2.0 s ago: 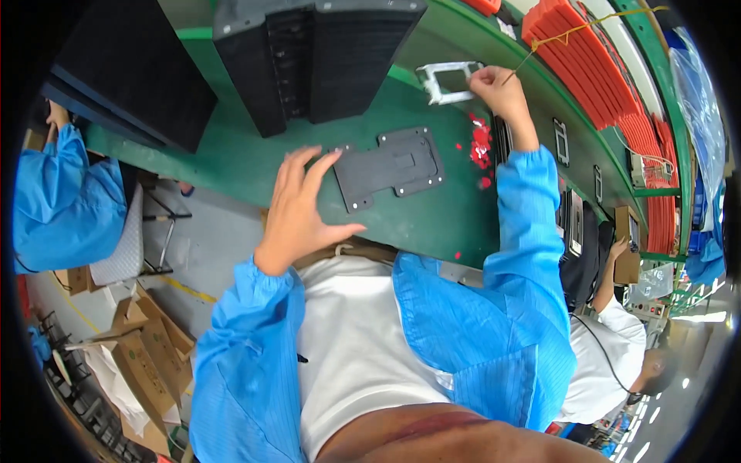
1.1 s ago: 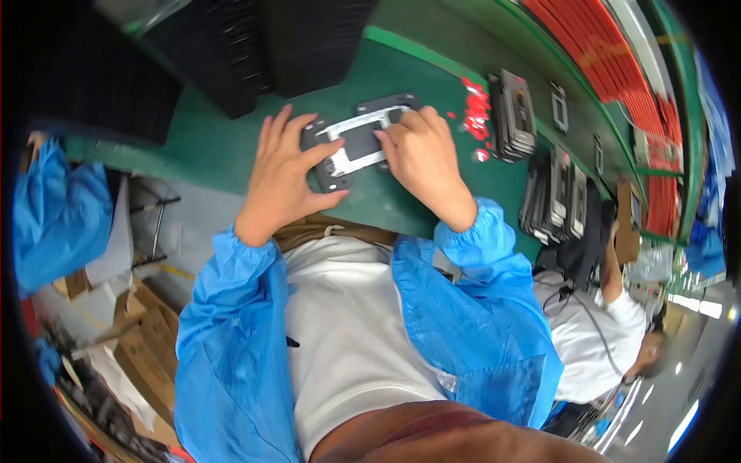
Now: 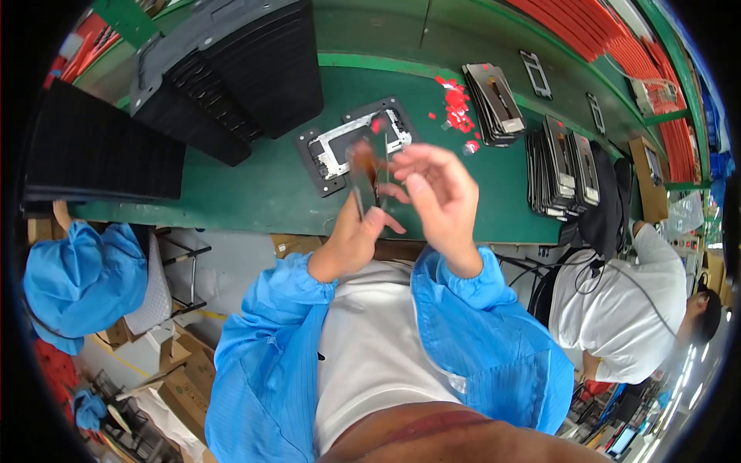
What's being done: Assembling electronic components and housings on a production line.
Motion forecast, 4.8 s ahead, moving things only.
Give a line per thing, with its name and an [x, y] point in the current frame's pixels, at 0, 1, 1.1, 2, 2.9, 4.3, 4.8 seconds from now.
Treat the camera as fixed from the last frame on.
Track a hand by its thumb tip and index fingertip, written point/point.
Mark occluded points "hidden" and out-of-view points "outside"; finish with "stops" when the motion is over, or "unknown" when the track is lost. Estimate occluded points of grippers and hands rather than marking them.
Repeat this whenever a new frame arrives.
black fixture plate: [351, 146] [351, 146] [351, 146] [351, 146] [351, 146] [351, 146] [373, 138]
phone screen panel: [368, 171] [321, 164] [316, 161] [374, 124] [390, 127] [386, 140] [369, 139]
left hand: [387, 210]/[386, 154] [290, 173]/[340, 143] [280, 168]/[333, 140] [349, 151]/[332, 99] [366, 148]/[356, 96] [335, 166]/[325, 123] [324, 187]/[318, 138]
right hand: [392, 193]/[388, 174] [447, 107]/[453, 108] [446, 114]/[451, 112] [400, 78]/[388, 73] [389, 98]/[378, 85] [388, 126]/[377, 99] [405, 145]/[383, 110]

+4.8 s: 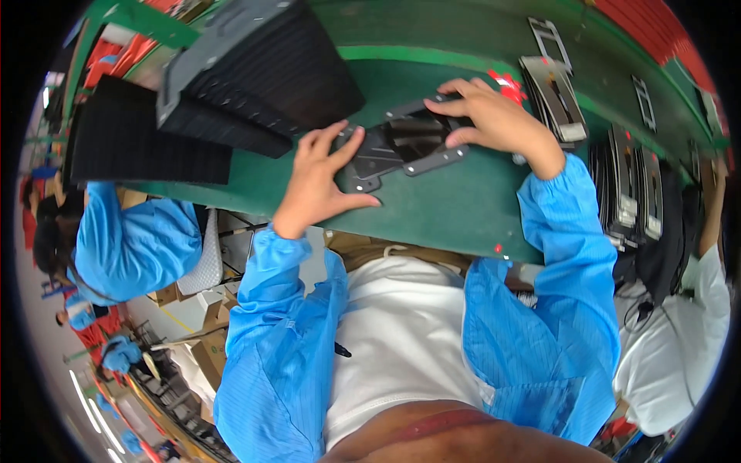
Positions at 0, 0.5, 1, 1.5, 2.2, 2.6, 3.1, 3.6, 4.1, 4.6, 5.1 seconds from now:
black fixture plate: [402, 141] [266, 222] [258, 185] hidden hidden [264, 154] stops
phone screen panel: [402, 140] [250, 231] [239, 190] hidden hidden hidden [241, 142] [241, 142] [241, 142] [241, 142] hidden
stack of black fixture plates: [257, 81] [262, 74] [354, 69] [360, 83] [351, 75] [359, 75] [361, 81] stops
white phone frame: [549, 44] [549, 44] [549, 44] [549, 44] [510, 25] [485, 18] [656, 25] [342, 18] [318, 34] [337, 30] [337, 30]
phone screen panel: [555, 96] [555, 96] [555, 96] [555, 96] [555, 96] [555, 96] [555, 96] [556, 95] [557, 94] [558, 93] [563, 153]
black fixture plate: [220, 41] [220, 37] [317, 36] [344, 48] [346, 44] [349, 34] stops
left hand: [365, 184]/[359, 135] [281, 269]/[249, 232] [278, 220]/[247, 193] [304, 166]/[275, 124] [337, 173]/[333, 151] [344, 172]/[337, 138] [349, 169]/[333, 117] [357, 166]/[319, 95] [357, 169]/[311, 91] [351, 191]/[328, 166] [422, 230]/[447, 202]
right hand: [454, 145]/[430, 106] [326, 101]/[327, 7] [420, 127]/[409, 66] [436, 135]/[413, 71] [486, 24]/[493, 22] [487, 18]/[495, 20] [657, 38]/[652, 44] outside [348, 10]/[401, 11] [560, 110]/[570, 110] [563, 196]/[572, 188]

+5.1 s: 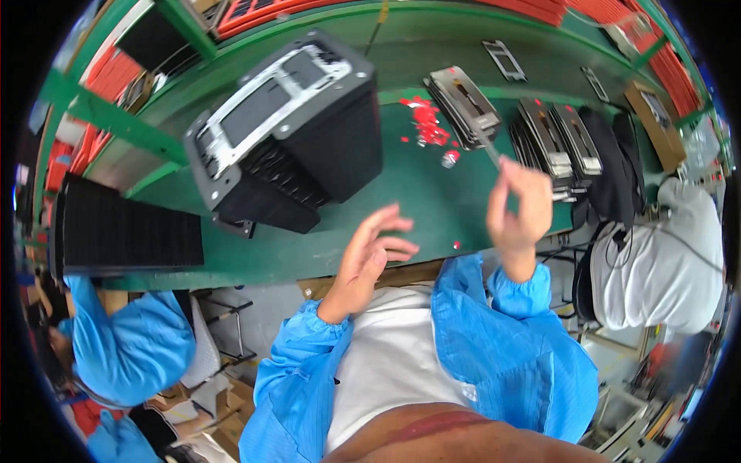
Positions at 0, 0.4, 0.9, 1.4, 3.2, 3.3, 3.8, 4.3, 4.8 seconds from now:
phone screen panel: [486, 145] [437, 216] [408, 231] [388, 217] [277, 86] [278, 85] [276, 90] [281, 92] [274, 103]
left hand: [384, 247]/[399, 219] [431, 253]/[424, 198] [421, 265]/[394, 206] [396, 250]/[389, 208] [280, 112]/[237, 40] [279, 116]/[235, 41] [277, 125]/[235, 49] [251, 118]/[224, 49] [233, 156]/[235, 106]
right hand: [495, 178]/[498, 167] [445, 224]/[451, 208] [416, 198]/[413, 191] [427, 159]/[431, 161] [344, 45]/[325, 29] [342, 48]/[323, 30] [342, 57]/[323, 29] [345, 56]/[323, 27] [450, 1]/[447, 10]

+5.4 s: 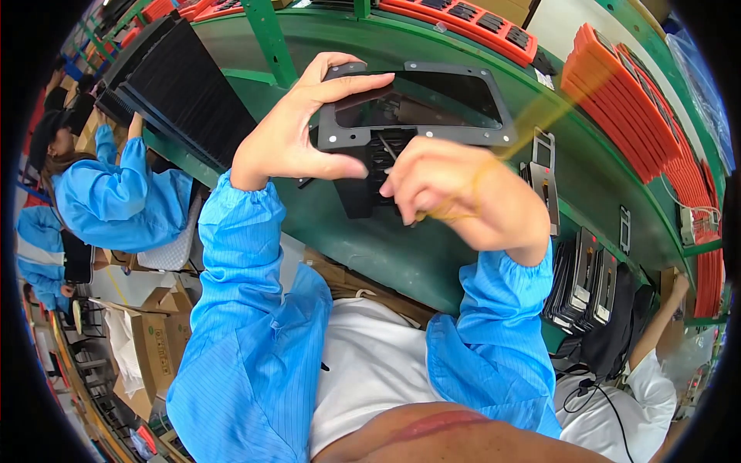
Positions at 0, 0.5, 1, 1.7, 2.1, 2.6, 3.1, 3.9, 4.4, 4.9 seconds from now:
phone screen panel: [417, 101] [332, 69] [308, 147] hidden hidden hidden [305, 141] [305, 141] hidden hidden
black fixture plate: [417, 105] [330, 73] [308, 152] hidden hidden [299, 146] [308, 159] stops
thin pick tool on yellow band: [394, 156] [571, 99] [527, 90] [514, 113] [510, 119] stops
white phone frame: [542, 150] [542, 150] [542, 150] [542, 150] [522, 134] [553, 90] [429, 86] [422, 106] stops
phone screen panel: [544, 194] [544, 194] [544, 194] [544, 194] [544, 194] hidden hidden hidden [549, 190] [586, 223]
left hand: [361, 161]/[390, 88] [298, 93]/[302, 75] [309, 174]/[300, 127] [293, 173]/[281, 143] [292, 177]/[279, 147] [301, 175]/[288, 136] [307, 173]/[287, 137] [305, 168]/[283, 131] [367, 254]/[374, 244] [438, 271]/[452, 226]
right hand: [412, 199]/[420, 213] [603, 86]/[567, 81] [545, 71]/[520, 73] [502, 89]/[514, 89] [519, 127]/[524, 126] [562, 103]/[570, 114] [465, 84]/[481, 83] [526, 99]/[529, 99] [545, 175]/[548, 175] [585, 183]/[571, 156]

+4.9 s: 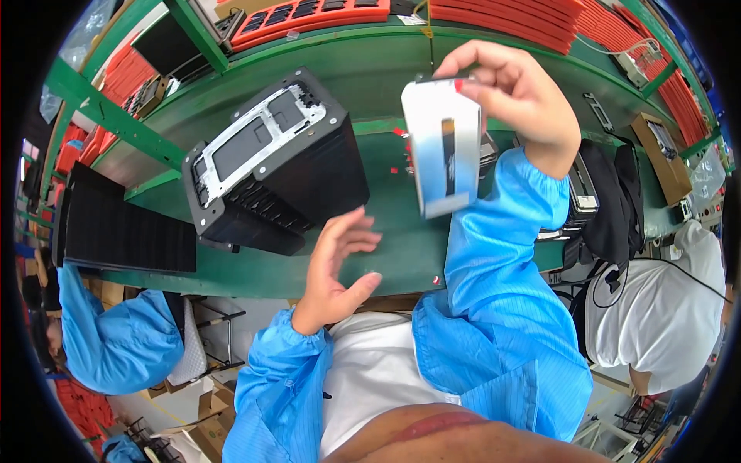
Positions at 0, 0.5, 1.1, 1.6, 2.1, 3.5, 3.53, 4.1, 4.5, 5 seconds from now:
thin pick tool on yellow band: [431, 49] [431, 49] [431, 49] [431, 49] [431, 49] hidden hidden hidden [384, 29] [256, 207]
phone screen panel: [443, 146] [340, 222] [386, 267] [329, 251] [212, 192] [259, 126] [260, 126] [264, 134] [264, 134] [254, 138]
left hand: [376, 265]/[365, 217] [355, 263]/[392, 231] [368, 297]/[393, 278] [289, 282]/[346, 247] [172, 305]/[223, 178] [248, 159]/[216, 85] [248, 159]/[217, 86] [209, 190]/[212, 147] [209, 181]/[210, 139] [223, 198]/[223, 146]
right hand: [468, 93]/[437, 77] [357, 163]/[336, 141] [407, 111]/[412, 106] [414, 103]/[421, 100] [304, 262]/[258, 258] [312, 97]/[313, 62] [312, 97]/[313, 62] [356, 55]/[343, 46] [374, 15]/[362, 26] [273, 233]/[283, 232]

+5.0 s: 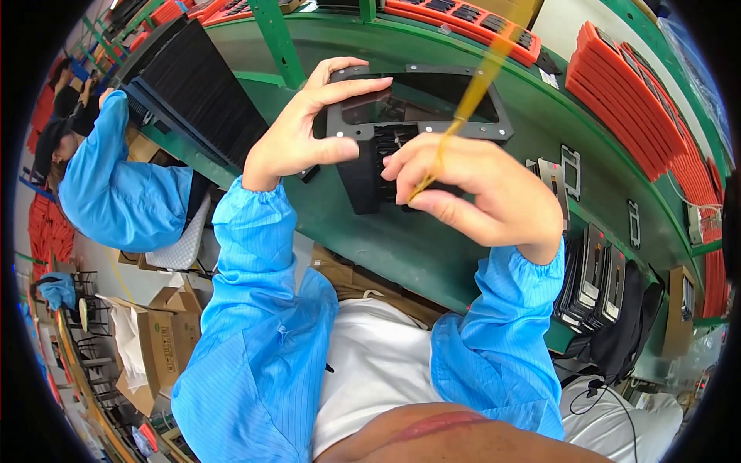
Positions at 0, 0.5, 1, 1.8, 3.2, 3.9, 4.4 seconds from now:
thin pick tool on yellow band: [402, 156] [574, 104] [546, 92] [531, 117] [531, 117] [531, 117] hidden
phone screen panel: [417, 98] [329, 83] [321, 125] [335, 119] hidden hidden hidden
black fixture plate: [417, 104] [330, 86] [325, 130] [334, 126] hidden hidden hidden
white phone frame: [571, 171] [571, 171] [571, 171] [571, 171] [536, 137] [518, 125] [531, 148]
left hand: [361, 128]/[389, 86] [303, 88]/[314, 83] [329, 147]/[304, 110] [355, 135]/[340, 99] unknown
right hand: [424, 188]/[417, 192] [627, 131]/[585, 103] [576, 89]/[551, 92] [591, 92]/[559, 68] [510, 165]/[540, 137] [528, 150]/[541, 131] [551, 150]/[551, 146]

